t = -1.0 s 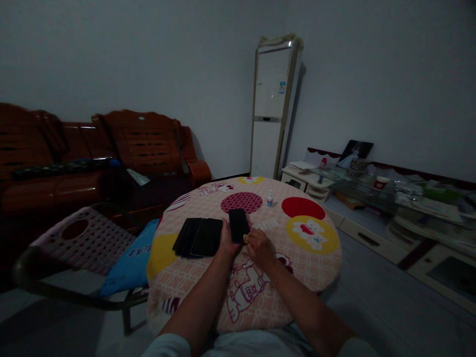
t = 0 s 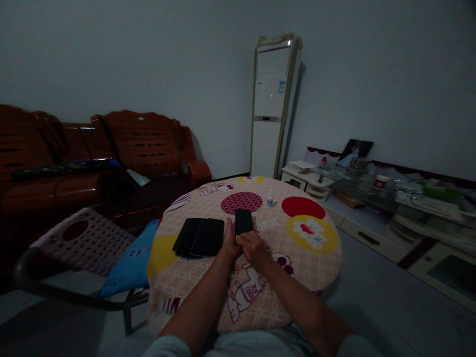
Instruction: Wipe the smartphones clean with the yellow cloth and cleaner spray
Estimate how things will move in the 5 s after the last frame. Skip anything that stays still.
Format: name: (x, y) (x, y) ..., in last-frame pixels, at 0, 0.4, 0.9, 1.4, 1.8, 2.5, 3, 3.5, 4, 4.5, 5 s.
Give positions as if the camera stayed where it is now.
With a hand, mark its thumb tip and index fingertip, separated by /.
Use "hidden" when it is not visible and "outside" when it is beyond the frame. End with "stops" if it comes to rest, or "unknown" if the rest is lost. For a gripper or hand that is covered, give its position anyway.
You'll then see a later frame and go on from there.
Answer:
black smartphone: (244, 224) (253, 237) (254, 239) (244, 230) (242, 227) (254, 240) (251, 234) (251, 235) (248, 232) (239, 227) (238, 227)
yellow cloth: (238, 239) (253, 226) (264, 221) (249, 233) (240, 240) (254, 230) (263, 223) (265, 225) (258, 232) (250, 236) (248, 241)
left hand: (231, 217)/(247, 219) (246, 220)/(261, 224) (250, 222)/(264, 226) (236, 218)/(249, 222) (232, 218)/(245, 223) (253, 228)/(262, 232) (250, 227)/(255, 229) (251, 229)/(256, 230) (245, 225)/(248, 226) (235, 223)/(239, 223) (234, 224)/(237, 222)
right hand: (242, 244)/(235, 243) (257, 230)/(249, 225) (268, 226)/(260, 220) (254, 239)/(246, 236) (247, 244)/(237, 242) (272, 225)/(264, 220) (268, 226)/(260, 220) (268, 226)/(262, 220) (260, 230)/(252, 226) (254, 236)/(246, 234) (252, 237)/(245, 233)

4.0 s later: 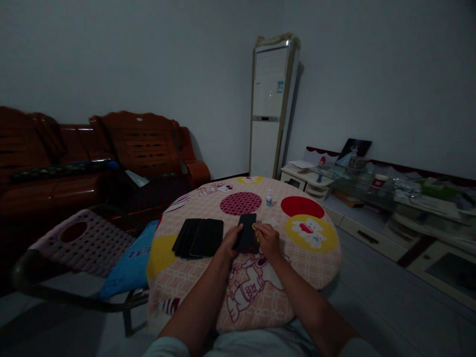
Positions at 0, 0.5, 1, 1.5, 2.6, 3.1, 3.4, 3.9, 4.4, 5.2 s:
black smartphone: (247, 232) (238, 227) (237, 227) (241, 224) hidden (249, 223) (253, 227) (249, 225) (250, 227) (253, 233)
yellow cloth: (257, 232) (249, 236) (247, 241) (254, 238) (249, 243) (264, 238) (272, 235) (257, 238) (262, 234) (265, 235)
left hand: (244, 225)/(247, 226) (235, 223)/(238, 224) (233, 224)/(236, 223) (241, 224)/(239, 220) unknown
right hand: (259, 230)/(251, 226) (253, 236)/(245, 234) (251, 237)/(244, 233) (258, 232)/(252, 227) (251, 235)/(249, 230) unknown

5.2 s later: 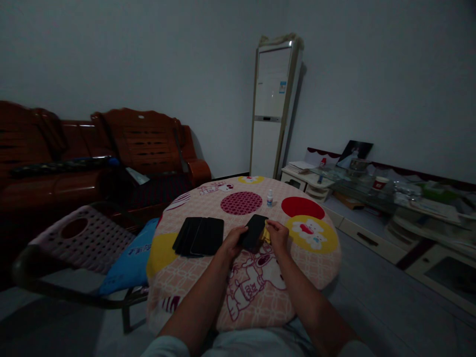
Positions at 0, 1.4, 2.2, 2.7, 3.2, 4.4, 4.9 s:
black smartphone: (253, 233) (243, 227) (244, 223) (243, 222) (244, 221) (254, 230) (264, 236)
yellow cloth: (266, 235) (253, 246) (251, 244) (255, 240) (251, 245) (270, 240) (278, 239)
left hand: (249, 228)/(250, 228) (238, 225)/(240, 224) (246, 227)/(245, 224) (247, 227)/(246, 222) (247, 226)/(246, 224) (240, 218)/(240, 214) (262, 242)/(261, 224)
right hand: (267, 225)/(264, 222) (252, 236)/(249, 233) (251, 235)/(247, 233) (257, 230)/(253, 227) (251, 236)/(246, 234) (267, 228)/(267, 225) (274, 226)/(273, 227)

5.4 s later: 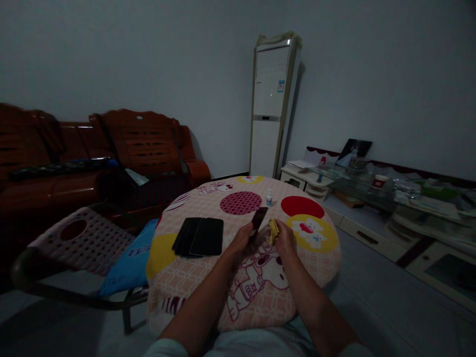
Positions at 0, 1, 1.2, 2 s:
black smartphone: (257, 221) (254, 240) (254, 240) (253, 236)
yellow cloth: (273, 230) (264, 220) (254, 225) hidden
left hand: (252, 222)/(260, 227) (253, 224)/(265, 242) (252, 223)/(263, 234) (246, 221)/(265, 236)
right hand: (277, 220)/(273, 221) (264, 224)/(258, 218) (258, 228)/(252, 222) (269, 224)/(261, 219)

